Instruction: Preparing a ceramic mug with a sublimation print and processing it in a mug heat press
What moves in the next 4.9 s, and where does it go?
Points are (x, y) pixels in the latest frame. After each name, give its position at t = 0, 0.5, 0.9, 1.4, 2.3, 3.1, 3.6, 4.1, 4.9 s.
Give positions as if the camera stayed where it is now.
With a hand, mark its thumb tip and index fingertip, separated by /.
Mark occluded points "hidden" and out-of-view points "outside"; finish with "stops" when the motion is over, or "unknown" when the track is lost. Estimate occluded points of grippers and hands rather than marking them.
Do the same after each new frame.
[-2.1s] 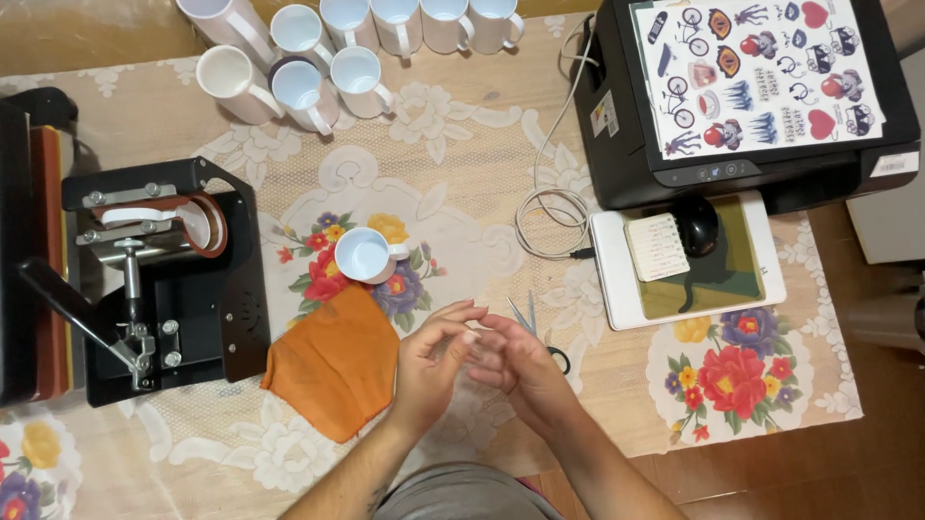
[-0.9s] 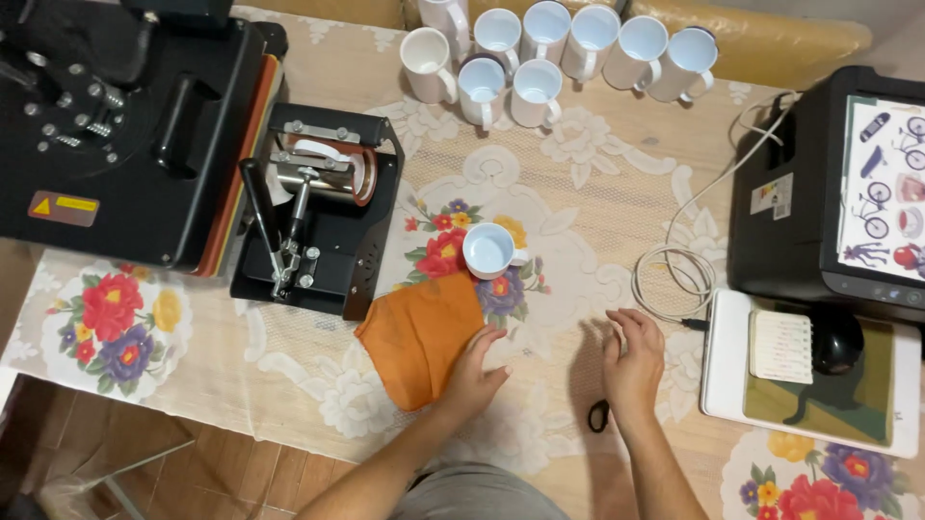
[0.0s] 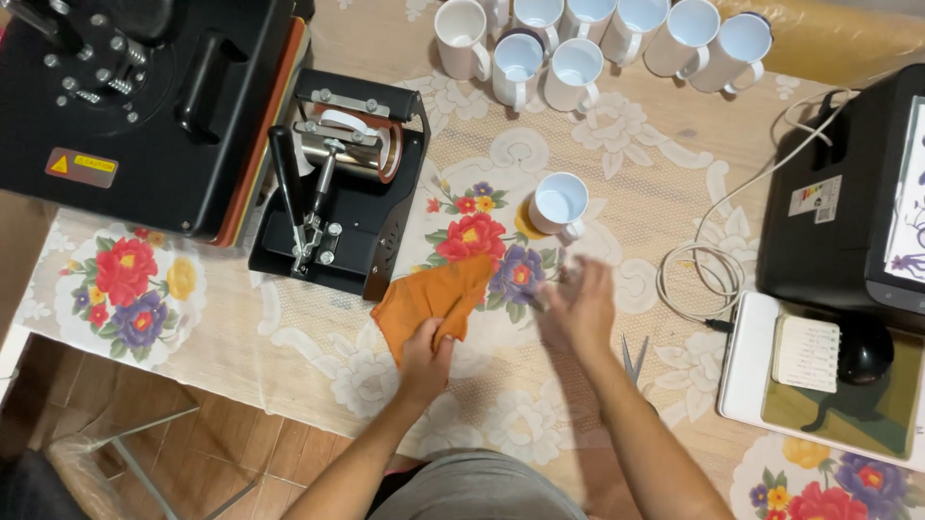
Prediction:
orange cloth: (431, 305) (446, 309) (460, 320) stops
left hand: (448, 336)/(448, 325) (474, 348)/(467, 314) (473, 279)/(516, 254) (595, 404)/(609, 341) (566, 382)/(569, 381) (527, 394)/(545, 382) (530, 357)/(534, 340) (531, 367)/(535, 355) (526, 300)/(528, 250)
right hand: (540, 292)/(574, 259) (535, 317)/(535, 313) (511, 355)/(506, 322) (746, 302)/(713, 225) (565, 377)/(569, 377) (543, 384)/(546, 373) (894, 487)/(896, 495) (649, 379)/(649, 393) (569, 284)/(533, 232)

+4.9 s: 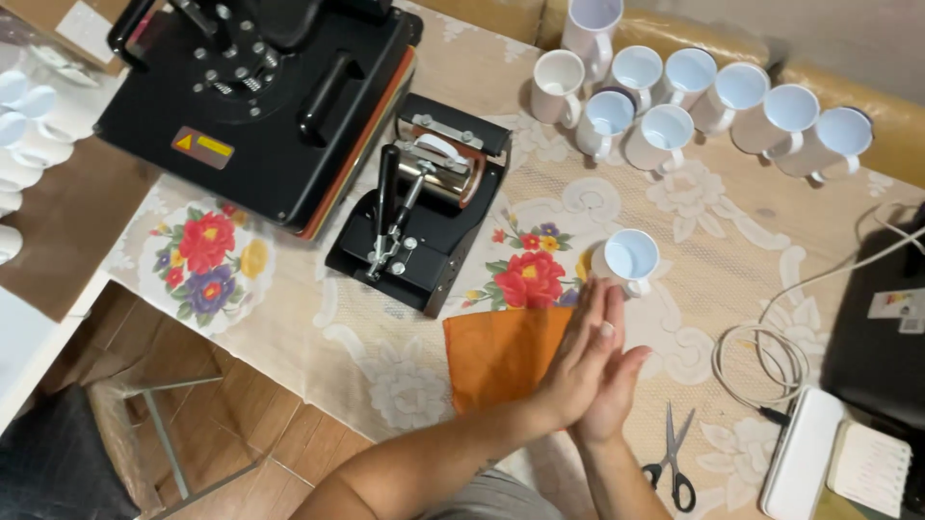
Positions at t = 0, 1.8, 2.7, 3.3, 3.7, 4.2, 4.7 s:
orange cloth: (500, 357) (500, 357) (505, 373) (555, 341) (536, 181) (482, 150) (500, 175)
white ceramic mug: (438, 160) (438, 160) (438, 160) (438, 160) (438, 160) (442, 164) (475, 178)
mug press lever with black grip: (387, 181) (387, 181) (387, 181) (408, 172) (338, 321) (378, 343) (401, 339)
left hand: (604, 359)/(607, 308) (562, 338)/(566, 327) (399, 285)/(402, 268) (408, 172)/(414, 165) (317, 312)/(304, 307) (323, 370)/(319, 380) (354, 365)/(360, 370)

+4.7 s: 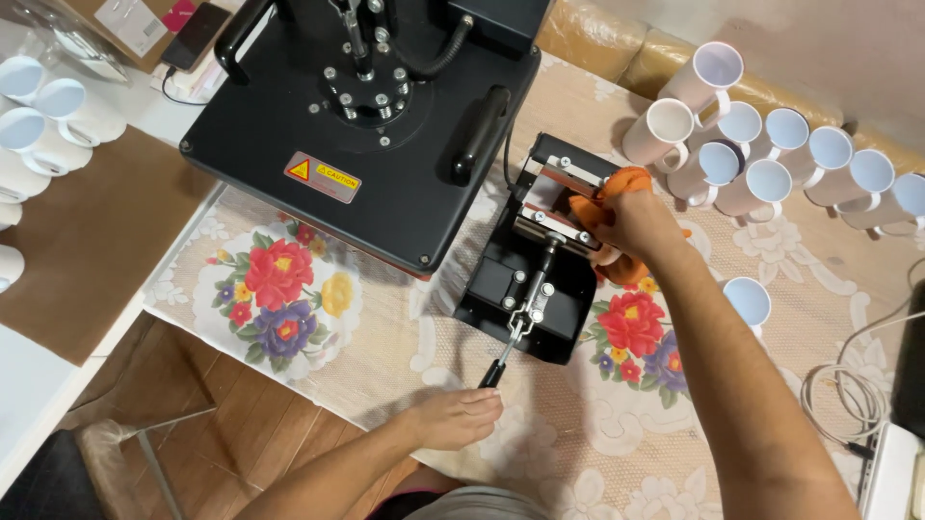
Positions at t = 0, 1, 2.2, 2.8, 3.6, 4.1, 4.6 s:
orange cloth: (614, 217) (646, 467) (48, 277) (51, 268) (280, 367) outside (831, 435)
white ceramic mug: (596, 220) (622, 336) (72, 231) (51, 230) hidden hidden hidden
mug press lever with black grip: (491, 377) (464, 384) stops
left hand: (488, 417)/(486, 420) (511, 411)/(538, 370) (46, 286)/(91, 272) (58, 285)/(88, 271) unknown
right hand: (603, 230)/(619, 226) (697, 389)/(685, 381) (73, 267)/(83, 259) (58, 264)/(73, 255) (311, 404)/(308, 408) (811, 500)/(804, 498) (800, 393)/(812, 382)

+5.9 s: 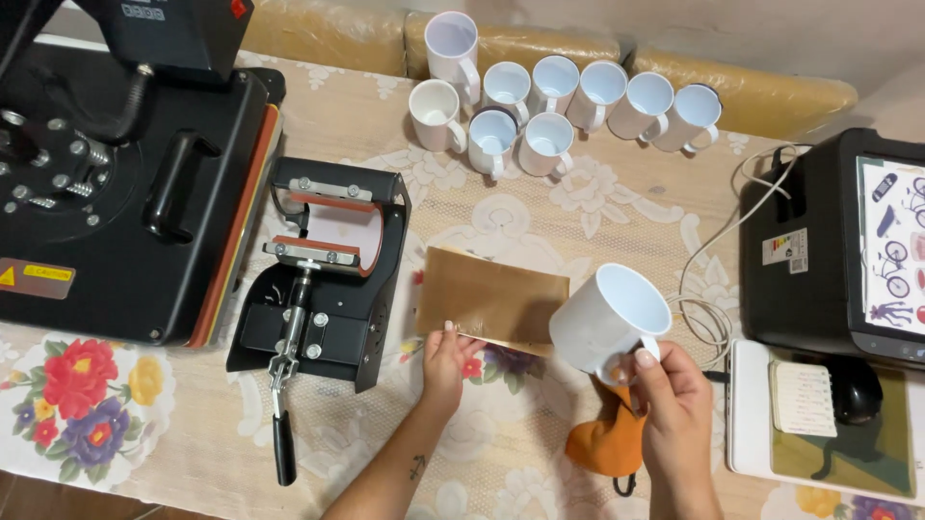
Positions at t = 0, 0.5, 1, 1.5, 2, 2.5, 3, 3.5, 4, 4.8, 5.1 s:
white ceramic mug: (610, 321) (510, 332) (500, 327) (500, 324) (504, 322) (501, 316) (495, 314) (494, 315) (493, 310) (500, 306) (500, 305)
brown protective sheet: (491, 299) (463, 317) (465, 322) (482, 308) (485, 312) (525, 333) (525, 330) (523, 330) (504, 317) (490, 309) (488, 311)
curled cream paper sheet: (499, 345) (463, 283) (459, 290) (437, 364) stops
left hand: (447, 325)/(455, 331) (464, 347)/(443, 323) (437, 332)/(437, 305) (470, 336)/(462, 341) (483, 349)/(484, 343) (488, 343)/(481, 336) (486, 344)/(476, 340) (484, 343)/(474, 338) (490, 343)/(479, 338) (477, 332)/(482, 319) (489, 335)/(464, 308)
right hand: (639, 354)/(625, 370) (524, 315)/(524, 331) (510, 310)/(511, 327) (498, 307)/(500, 324) (498, 312)/(499, 323) (537, 350)/(573, 325) (544, 357)/(569, 341) (542, 349)/(550, 346) (506, 346)/(510, 344) (486, 337)/(500, 340) (491, 340)/(503, 345)

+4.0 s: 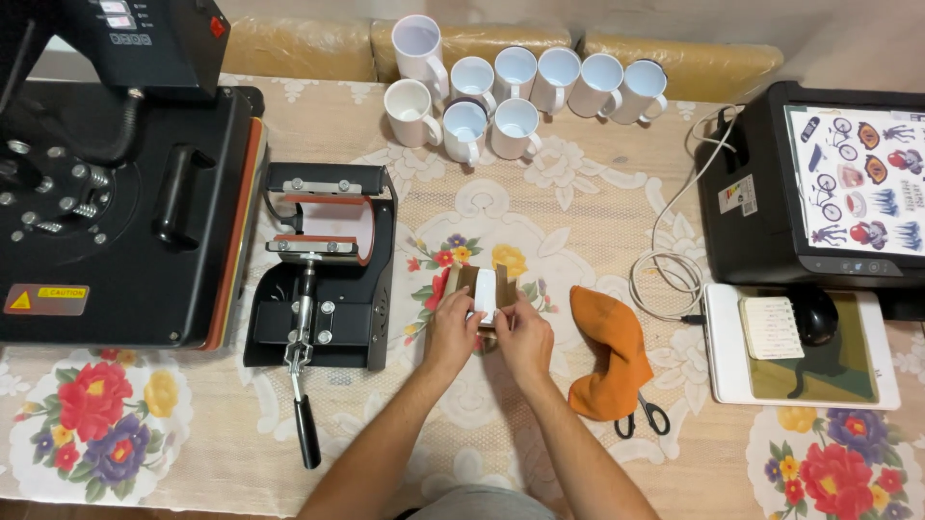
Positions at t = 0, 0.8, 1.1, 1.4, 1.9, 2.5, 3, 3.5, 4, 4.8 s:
white ceramic mug: (484, 295) (488, 289) (489, 289) (483, 295) (482, 297) (501, 291) (497, 296) (478, 309) (451, 324) (429, 329)
brown protective sheet: (494, 292) (480, 285) (479, 288) (472, 291) (472, 298) (499, 291) (496, 296) (478, 349) (449, 366) (424, 373)
left hand: (485, 314)/(474, 310) (471, 305)/(474, 292) (482, 307)/(456, 287) (485, 307)/(455, 288) (495, 318)/(451, 293) (497, 343)/(469, 274) (472, 333)/(464, 280) (492, 369)/(455, 270) (478, 366)/(441, 284) (443, 383)/(382, 291)
right hand: (500, 314)/(503, 312) (480, 308)/(493, 310) (485, 310)/(497, 314) (485, 317)/(497, 309) (484, 306)/(501, 306) (526, 295)/(531, 302) (524, 304)/(531, 305) (512, 345)/(530, 321) (498, 347)/(507, 327) (481, 342)/(490, 334)

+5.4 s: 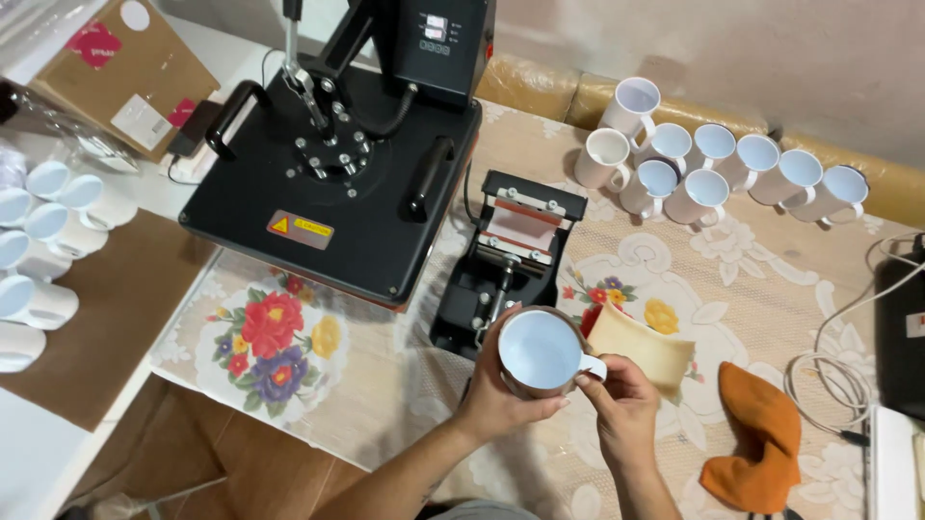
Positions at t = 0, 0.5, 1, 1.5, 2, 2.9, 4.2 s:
white ceramic mug: (541, 351) (457, 315) (467, 336) (514, 372) (526, 357) (537, 332) (647, 370)
brown protective sheet: (533, 391) (452, 353) (466, 378) (501, 378) (512, 355) (532, 351) (644, 369)
curled cream paper sheet: (640, 350) (640, 350) (640, 350) (640, 350) (640, 350) (640, 350) (600, 340)
left hand: (559, 399)/(511, 309) (461, 358)/(428, 271) (477, 393)/(455, 289) (498, 397)/(539, 334) (501, 353)/(537, 339) (535, 369)/(545, 316) (598, 348)/(570, 318)
right hand: (577, 378)/(589, 369) (495, 348)/(509, 337) (512, 373)/(526, 358) (528, 460)/(610, 367) (539, 417)/(605, 373) (554, 407)/(611, 346) (665, 377)/(675, 380)

